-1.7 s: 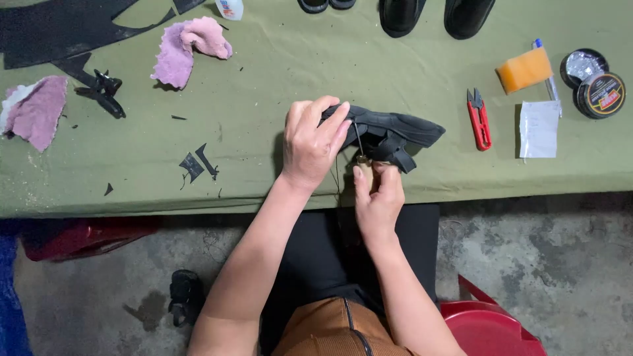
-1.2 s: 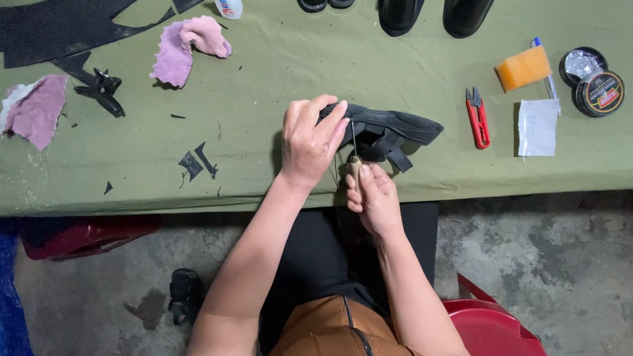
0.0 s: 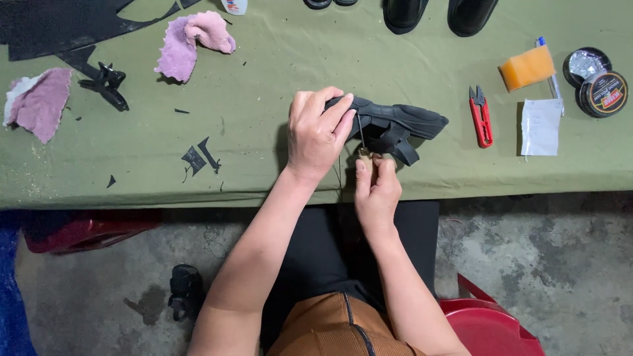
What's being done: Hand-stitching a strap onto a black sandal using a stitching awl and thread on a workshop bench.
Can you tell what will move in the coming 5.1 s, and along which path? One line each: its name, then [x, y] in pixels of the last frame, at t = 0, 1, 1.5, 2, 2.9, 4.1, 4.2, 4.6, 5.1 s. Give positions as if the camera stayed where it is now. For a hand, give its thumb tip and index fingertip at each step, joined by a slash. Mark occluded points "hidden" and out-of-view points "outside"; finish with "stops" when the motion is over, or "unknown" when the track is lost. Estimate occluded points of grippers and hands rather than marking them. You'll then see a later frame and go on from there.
wooden-handled stitching awl: [365, 155] [372, 155] [364, 159] [383, 148] [363, 156] [368, 156] stops
right hand: [359, 163]/[371, 163] [369, 165]/[380, 159] [371, 162]/[359, 177] [378, 159]/[391, 150] [371, 165]/[358, 175] [363, 173]/[373, 166] [363, 172]/[374, 165] [380, 165]/[369, 165] [369, 170]/[382, 162]

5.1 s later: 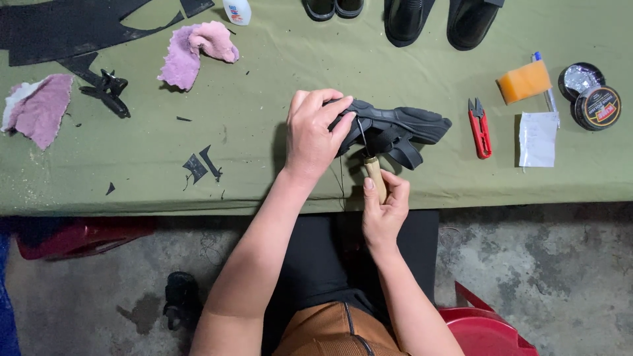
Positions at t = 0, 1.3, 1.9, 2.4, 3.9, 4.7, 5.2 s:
wooden-handled stitching awl: [372, 164] [361, 166] [366, 167] [363, 163] [361, 174] [365, 176] [366, 179]
left hand: [351, 110]/[350, 101] [349, 111]/[349, 100] [351, 112]/[349, 100] [348, 110]/[347, 98] [347, 124]/[340, 127] [363, 142]/[356, 145] [349, 140]/[359, 119]
right hand: [370, 180]/[383, 172] [360, 181]/[364, 178] [361, 181]/[373, 179] [370, 176]/[364, 174] [365, 190]/[358, 182] [369, 187]/[364, 181] [380, 189]/[362, 181]

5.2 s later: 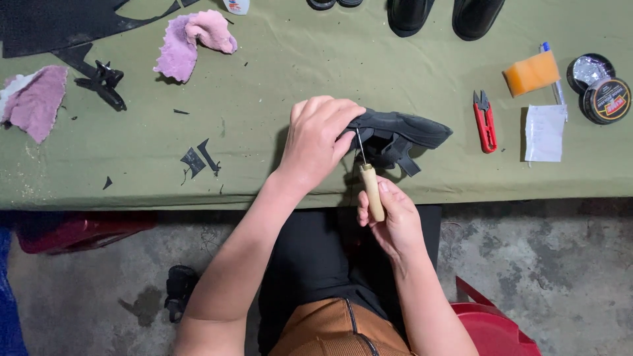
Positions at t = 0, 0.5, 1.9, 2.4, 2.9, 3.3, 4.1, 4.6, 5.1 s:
black sandal: [381, 129] [378, 121] [378, 119] stops
wooden-handled stitching awl: [368, 174] [362, 180] [360, 179] [353, 176] [358, 178] [360, 181] [353, 175] [368, 178] [367, 173]
right hand: [382, 185]/[364, 176] [363, 202]/[358, 186] [354, 194]/[360, 187] [346, 189]/[347, 177] [351, 193]/[357, 183] [357, 194]/[358, 189] [340, 188]/[353, 183] [373, 186]/[352, 179] [366, 189]/[364, 156]

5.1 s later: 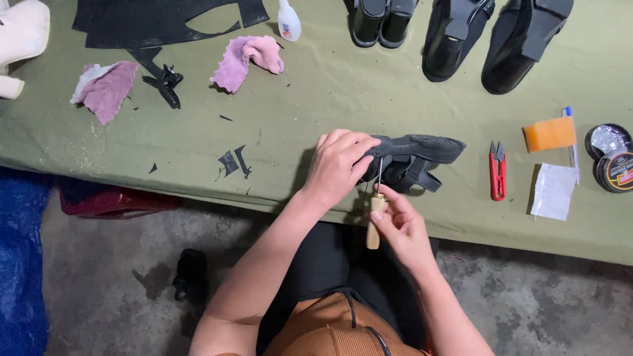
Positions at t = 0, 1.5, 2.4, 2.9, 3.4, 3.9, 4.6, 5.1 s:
wooden-handled stitching awl: [378, 202] [366, 201] [365, 197] [372, 208] [367, 201] [373, 195] [478, 166] [469, 151]
left hand: [371, 157]/[378, 144] [372, 167]/[376, 152] [372, 162]/[377, 149] [371, 161]/[377, 148] [371, 164]/[377, 150] [372, 164]/[377, 152] [361, 167]/[366, 151] [359, 172]/[358, 152]
right hand: [375, 216]/[378, 187] [362, 205]/[368, 191] [366, 203]/[370, 188] [378, 209]/[368, 192] [367, 205]/[368, 188] [367, 203]/[379, 189] [476, 166]/[486, 150] [399, 188]/[412, 175]

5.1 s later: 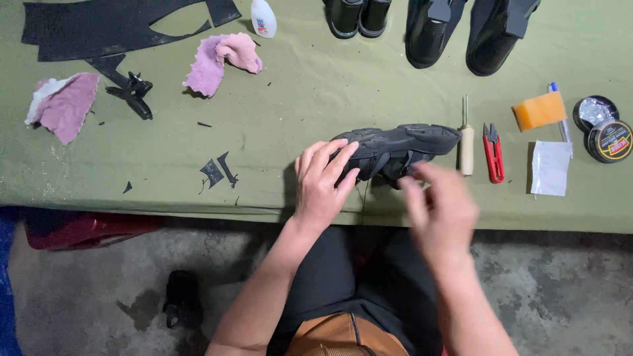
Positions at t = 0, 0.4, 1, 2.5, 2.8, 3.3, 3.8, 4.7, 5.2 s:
black thread: [364, 200] [364, 205] [379, 201] [378, 198] [377, 198] [377, 199] [377, 200] [379, 207] [481, 192]
left hand: [357, 168]/[355, 146] [356, 169]/[357, 147] [380, 164]/[376, 143] [378, 160]/[380, 146] [378, 161]/[379, 146] [378, 161]/[380, 146] [376, 161]/[377, 150] [379, 162]/[370, 145] [376, 160]/[370, 141]
right hand: [402, 180]/[415, 165] [366, 169]/[380, 164] [395, 164]/[399, 160] [396, 156]/[403, 158] [400, 157]/[406, 161] [400, 156]/[408, 161] [405, 160]/[410, 162] [425, 167]/[431, 156] [534, 202]/[539, 194]

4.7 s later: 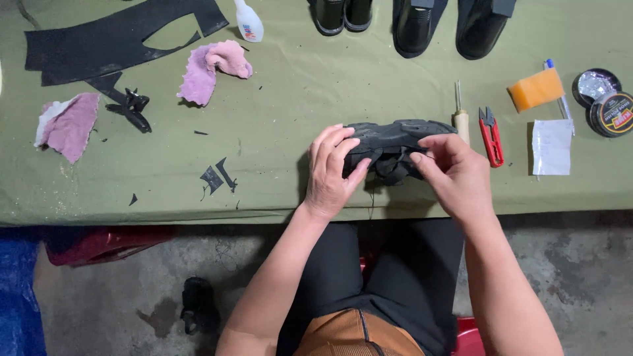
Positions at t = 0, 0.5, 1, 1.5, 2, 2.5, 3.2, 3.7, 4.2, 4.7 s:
wooden-handled stitching awl: [461, 121] [461, 121] [461, 121] [461, 121] [461, 121] [461, 121] [461, 121] [459, 119] [451, 182] [397, 210]
black thread: [373, 201] [472, 178] [472, 195] [391, 199] [383, 196] [376, 200] [344, 198] [330, 183] [339, 207] [349, 211]
left hand: [369, 156]/[358, 139] [366, 154]/[357, 135] [368, 155]/[356, 133] [369, 160]/[363, 139] [364, 201]/[373, 170] [379, 237]/[391, 233] [335, 231]/[345, 228] [326, 204]/[330, 192] [332, 210]/[334, 185] [362, 160]/[360, 135]
right hand: [417, 157]/[422, 145] [527, 183]/[532, 175] [625, 321]/outside [398, 309]/[394, 301] [401, 264]/[393, 242] [418, 255]/[411, 234] [474, 173]/[480, 161] [453, 143]/[470, 123] [438, 209]/[453, 170] [401, 219]/[390, 203]

